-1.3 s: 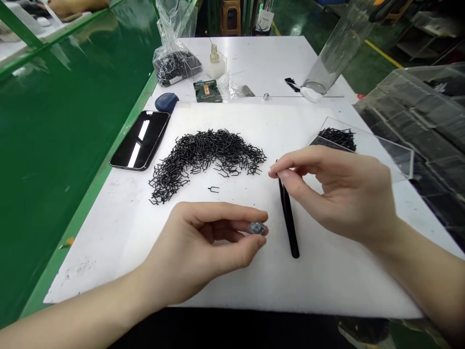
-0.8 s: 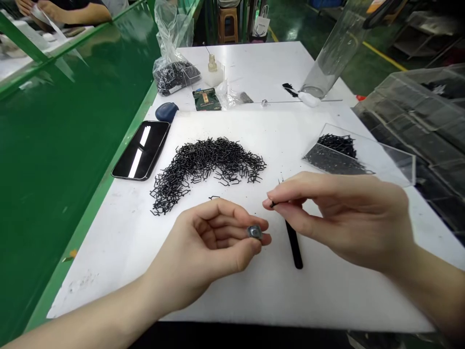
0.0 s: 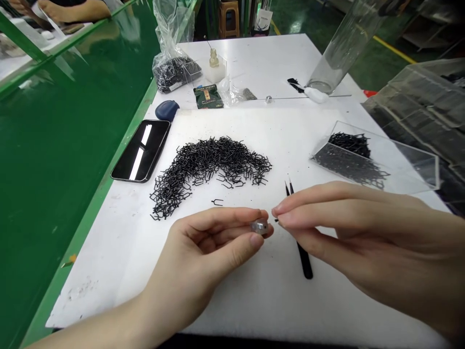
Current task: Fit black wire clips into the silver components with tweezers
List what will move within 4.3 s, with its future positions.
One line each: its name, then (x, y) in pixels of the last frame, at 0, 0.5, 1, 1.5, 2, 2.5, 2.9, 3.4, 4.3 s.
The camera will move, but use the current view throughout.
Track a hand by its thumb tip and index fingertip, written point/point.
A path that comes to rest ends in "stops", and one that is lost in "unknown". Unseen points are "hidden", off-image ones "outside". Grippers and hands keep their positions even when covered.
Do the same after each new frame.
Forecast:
small silver metal component: (259, 227) (262, 231) (262, 231) (262, 233) (264, 244) (265, 247) (265, 247) (261, 245) (267, 261)
black forked wire clip: (278, 219) (277, 228) (275, 228) (276, 230) (282, 244) (282, 243) (284, 241) (283, 236) (288, 213)
left hand: (276, 233)/(267, 219) (283, 237)/(264, 218) (278, 242)/(265, 221) (287, 247)/(266, 223) (302, 255)/(271, 237) (306, 261)/(272, 241) (302, 264)/(270, 240) (300, 265)/(269, 237) (276, 269)/(288, 232)
right hand: (284, 216)/(273, 230) (281, 225)/(275, 180) (284, 224)/(275, 185) (284, 222)/(274, 209) (291, 232)/(286, 245) (286, 234)/(283, 254) (283, 234)/(286, 247) (280, 231)/(286, 237) (285, 215)/(293, 208)

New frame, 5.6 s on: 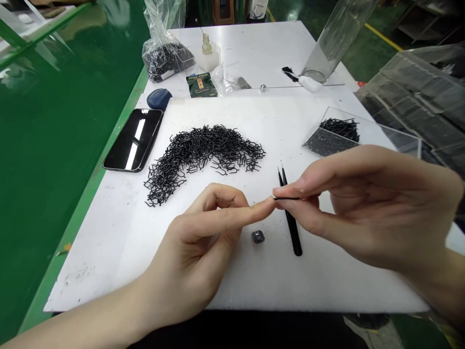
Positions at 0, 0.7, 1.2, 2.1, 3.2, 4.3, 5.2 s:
small silver metal component: (258, 237) (255, 234) (253, 233) (256, 244) (268, 248) hidden hidden
black tweezers: (290, 212) (290, 212) (290, 212) (417, 45) (316, 173) (297, 184) (295, 183)
black forked wire clip: (287, 199) (362, 86) hidden hidden hidden hidden hidden
left hand: (236, 220)/(294, 206) (245, 242)/(279, 232) (251, 237)/(263, 229) (250, 242)/(272, 243) (261, 242)/(268, 250) (270, 242)/(271, 254) (268, 242)/(269, 263)
right hand: (283, 196)/(294, 200) (349, 99)/(362, 103) (365, 83)/(356, 93) (315, 126)/(309, 128) (269, 194)/(261, 190) (262, 200)/(249, 196) (261, 199)/(252, 194)

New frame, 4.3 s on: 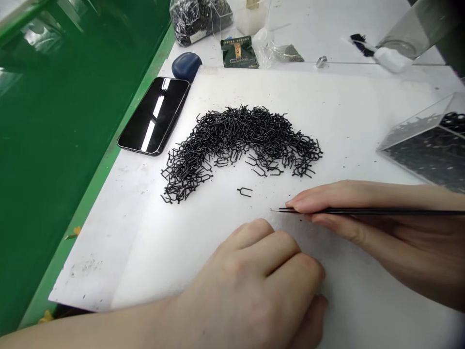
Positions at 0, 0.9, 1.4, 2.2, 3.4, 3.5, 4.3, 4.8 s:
black tweezers: (378, 211) (374, 209) (379, 208) (385, 209) hidden hidden outside (453, 255)
left hand: (318, 282)/(313, 295) (318, 284)/(311, 308) (317, 285)/(311, 301) (316, 287)/(313, 304) (300, 271)/(308, 270) (296, 267)/(306, 270) (302, 267)/(306, 268) (302, 269)/(304, 269)
right hand: (310, 220)/(295, 212) (310, 219)/(297, 210) (312, 213)/(298, 208) (308, 220)/(300, 215) (362, 259)/(368, 280) (354, 266)/(361, 288) (352, 280)/(356, 305) (349, 276)/(351, 298)

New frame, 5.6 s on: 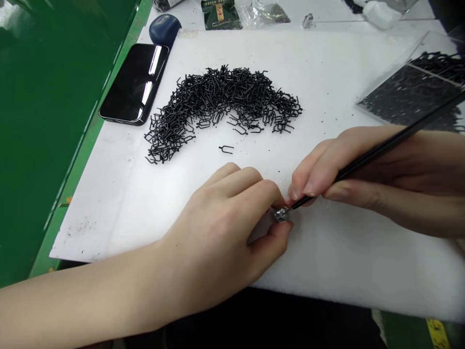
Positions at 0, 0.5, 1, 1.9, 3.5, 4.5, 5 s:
black tweezers: (381, 149) (378, 150) (387, 145) (416, 77) (390, 124) (418, 80) (431, 59)
left hand: (274, 212)/(277, 214) (274, 209)/(278, 213) (274, 210)/(279, 215) (272, 207)/(290, 215) (285, 208)/(276, 219) (276, 212)/(275, 223) (273, 212)/(296, 203)
right hand: (307, 198)/(305, 202) (305, 199)/(301, 202) (305, 202)/(305, 204) (298, 130)/(300, 125) (308, 199)/(309, 195) unknown

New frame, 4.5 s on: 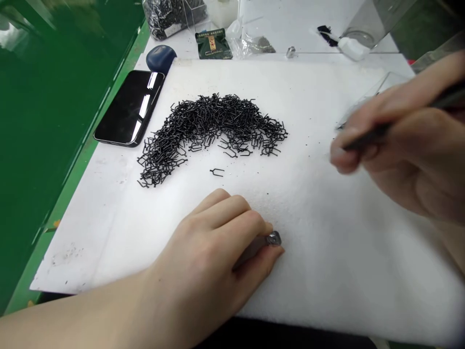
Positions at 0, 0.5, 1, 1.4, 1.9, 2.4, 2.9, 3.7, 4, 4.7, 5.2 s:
black tweezers: (381, 123) (392, 103) (407, 92) (445, 81) (361, 162) (361, 178) (363, 174) (360, 179) (360, 176) (356, 178) (355, 180)
left hand: (267, 236)/(266, 247) (263, 237)/(285, 228) (259, 228)/(275, 239) (262, 233)/(271, 240) (269, 230)/(267, 242) (275, 233)/(267, 244) (275, 236)/(268, 244) stops

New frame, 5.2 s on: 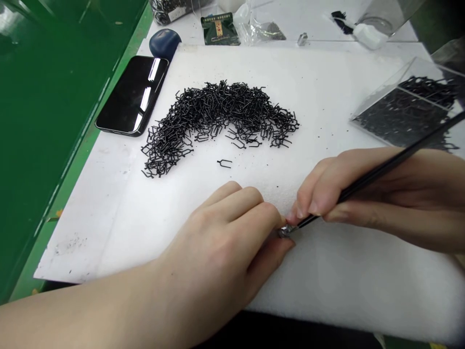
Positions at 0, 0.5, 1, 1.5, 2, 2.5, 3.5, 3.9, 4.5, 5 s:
small silver metal component: (285, 231) (284, 231) (283, 231) (281, 230) (283, 226) (281, 222) (264, 207) (253, 184) (259, 173) (261, 172)
black tweezers: (382, 170) (385, 170) (383, 170) (433, 239) (333, 251) stops
black forked wire clip: hidden hidden hidden hidden hidden (233, 143) (301, 133) (297, 169) (300, 168) (296, 173)
left hand: (281, 228)/(278, 238) (279, 229)/(275, 238) (281, 230)/(276, 239) (278, 229)/(275, 233) (284, 234)/(273, 225) (285, 234)/(278, 217) (265, 227)/(292, 203) (263, 214)/(277, 169) (272, 190)/(270, 162) (303, 195)/(267, 162)
right hand: (313, 220)/(310, 222) (314, 220)/(311, 223) (311, 218)/(311, 222) (352, 186)/(326, 208) (253, 166)/(245, 171) (229, 140)/(231, 120) (303, 152)/(293, 157) (285, 176)/(277, 172) unknown

